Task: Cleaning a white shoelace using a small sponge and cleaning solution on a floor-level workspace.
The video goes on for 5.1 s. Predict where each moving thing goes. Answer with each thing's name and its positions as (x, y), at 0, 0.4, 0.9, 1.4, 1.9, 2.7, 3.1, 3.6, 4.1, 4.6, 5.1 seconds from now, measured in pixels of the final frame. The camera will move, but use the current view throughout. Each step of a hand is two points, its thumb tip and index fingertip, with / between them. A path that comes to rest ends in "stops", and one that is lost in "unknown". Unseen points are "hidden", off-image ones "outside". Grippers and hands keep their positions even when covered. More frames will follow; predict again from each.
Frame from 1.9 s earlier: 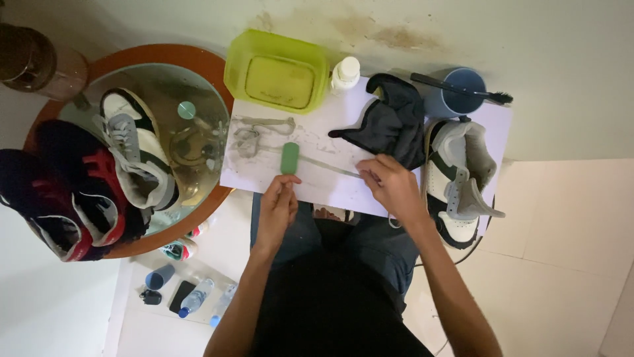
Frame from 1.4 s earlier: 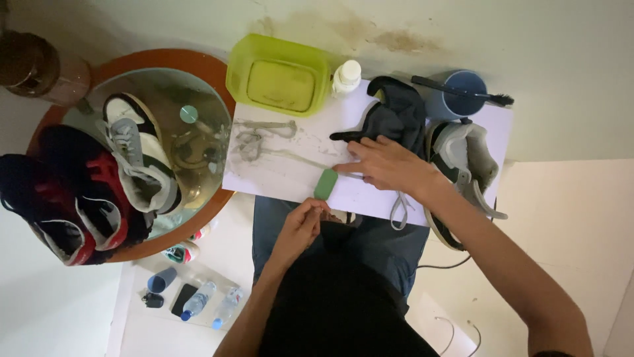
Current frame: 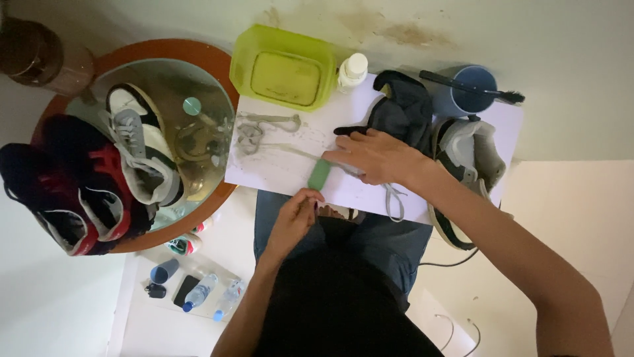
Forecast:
small green scrubbing brush: (318, 176) (300, 172) (327, 184) (326, 174) (333, 177) (345, 181) (322, 173) (331, 176) (353, 190) (337, 179) (337, 175)
left hand: (310, 199)/(324, 202) (293, 196)/(307, 199) (318, 204)/(331, 208) (323, 199)/(337, 197) (329, 203)/(342, 200) (338, 205)/(353, 204) (320, 193)/(334, 191) (327, 204)/(330, 187) (336, 209)/(348, 206) (330, 207)/(338, 198) (333, 200)/(343, 194)
right hand: (359, 173)/(326, 158) (359, 170)/(318, 157) (361, 165)/(314, 155) (369, 173)/(312, 156) (382, 182)/(314, 158) (380, 183)/(313, 157) stops

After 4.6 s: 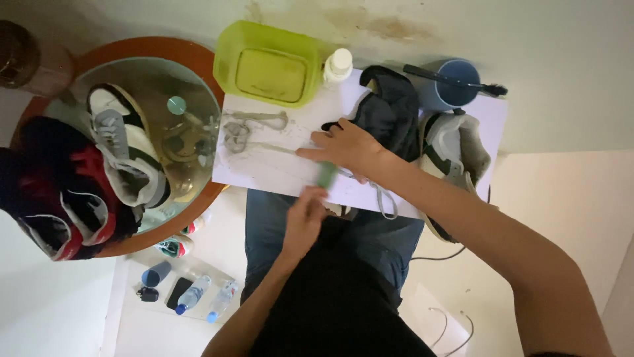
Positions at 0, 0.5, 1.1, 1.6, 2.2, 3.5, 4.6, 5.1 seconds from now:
small green scrubbing brush: (325, 177) (325, 172) (334, 179) (307, 167) (318, 173) (319, 174) (304, 165) (288, 159)
left hand: (319, 204)/(326, 195) (322, 197)/(331, 191) (322, 202)/(334, 200) (303, 187)/(318, 187) (312, 197)/(326, 192) (319, 200)/(314, 185) (296, 190)/(307, 191) (278, 184)/(291, 183)
right hand: (367, 178)/(299, 152) (367, 175)/(298, 150) (369, 170)/(297, 151) (365, 173)/(298, 152) (367, 179)/(299, 153) (367, 176)/(301, 153) (363, 175)/(304, 136) (364, 171)/(308, 135)

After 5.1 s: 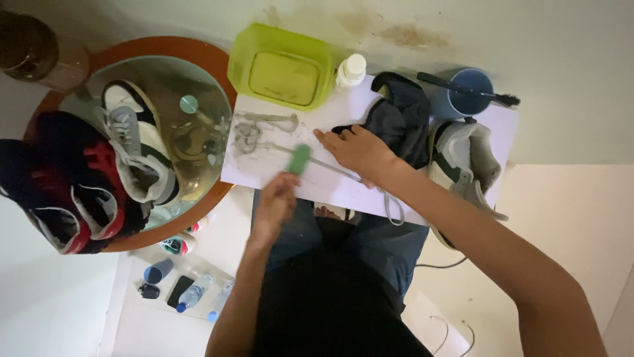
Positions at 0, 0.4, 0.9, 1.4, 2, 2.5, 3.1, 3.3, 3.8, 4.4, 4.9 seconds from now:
small green scrubbing brush: (298, 161) (292, 157) (335, 178) (323, 174) (302, 165) (320, 173) (328, 174) (296, 152) (338, 176) (279, 141) (335, 181)
left hand: (287, 185)/(300, 185) (282, 184)/(294, 181) (324, 202)/(336, 205) (309, 197)/(322, 201) (293, 190)/(302, 194) (308, 195)/(318, 201) (315, 201)/(324, 200) (294, 179)/(305, 177) (325, 198)/(335, 199) (279, 168)/(296, 168) (319, 198)/(329, 204)
right hand: (373, 176)/(319, 137) (377, 181)/(321, 136) (369, 180)/(347, 144) (373, 188)/(372, 186) (354, 183)/(355, 179) (350, 178)/(351, 177) (353, 177)/(355, 174) (353, 177)/(358, 171) (355, 176)/(359, 172) stops

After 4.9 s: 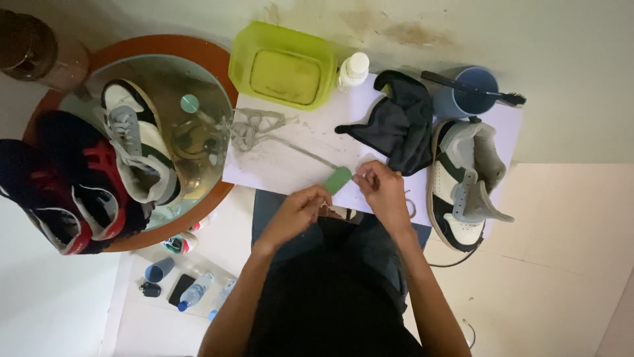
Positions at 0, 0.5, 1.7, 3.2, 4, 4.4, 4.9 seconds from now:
small green scrubbing brush: (337, 181) (297, 154) (278, 147) (278, 146) (254, 142) (308, 162) (303, 157)
white shoelace: (309, 155) (316, 152) (313, 156) (313, 159) (312, 158) (322, 159) (321, 161)
left hand: (320, 199)/(331, 205) (300, 181)/(313, 183) (279, 171)/(293, 170) (274, 168)/(290, 168) (259, 167)/(271, 164) (294, 193)/(310, 183) (294, 182)/(306, 177)
right hand: (356, 178)/(360, 176) (357, 180)/(361, 177) (361, 183)/(359, 180) (363, 182)/(368, 171) (362, 184)/(365, 174) (361, 185)/(365, 181) (373, 188)/(380, 184)

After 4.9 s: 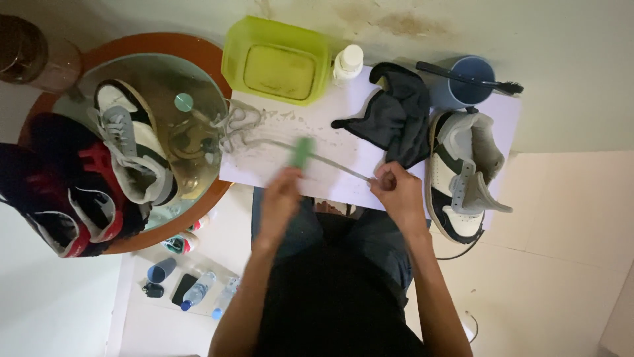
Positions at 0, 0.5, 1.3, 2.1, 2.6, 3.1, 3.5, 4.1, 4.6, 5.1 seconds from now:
small green scrubbing brush: (300, 154) (306, 159) (353, 181) (270, 148) (296, 78) (296, 63) (309, 114) (333, 166) (289, 157) (244, 149)
left hand: (292, 180)/(303, 174) (299, 184)/(306, 173) (341, 200)/(351, 205) (261, 175)/(276, 172) (282, 68)/(287, 70) (279, 55)/(268, 68) (284, 134)/(289, 138) (319, 190)/(316, 177) (272, 174)/(264, 173) (238, 178)/(232, 167)

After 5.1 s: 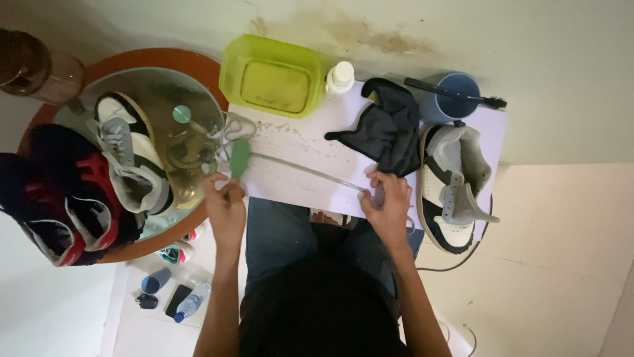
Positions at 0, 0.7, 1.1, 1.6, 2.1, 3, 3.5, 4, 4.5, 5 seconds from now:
small green scrubbing brush: (239, 159) (263, 160) (285, 172) (332, 186) (350, 194) (248, 164) (262, 173) (284, 161) (321, 172) (291, 156)
white shoelace: (307, 170) (309, 171) (312, 172) (306, 169) (306, 170) (312, 171) (311, 172) (316, 171) (345, 181) (316, 171)
left hand: (232, 187)/(226, 177) (255, 192)/(249, 180) (271, 195)/(264, 184) (316, 203)/(314, 194) (333, 207)/(332, 204) (233, 183)/(230, 174) (248, 175)/(245, 172) (263, 159)/(265, 160) (322, 163)/(305, 162) (289, 150)/(271, 149)
right hand: (367, 192)/(368, 178) (367, 195)/(371, 180) (368, 194)/(369, 178) (368, 194)/(369, 177) (368, 196)/(369, 177) (382, 195)/(374, 178) (390, 193)/(381, 182) (387, 195)/(379, 176) stops

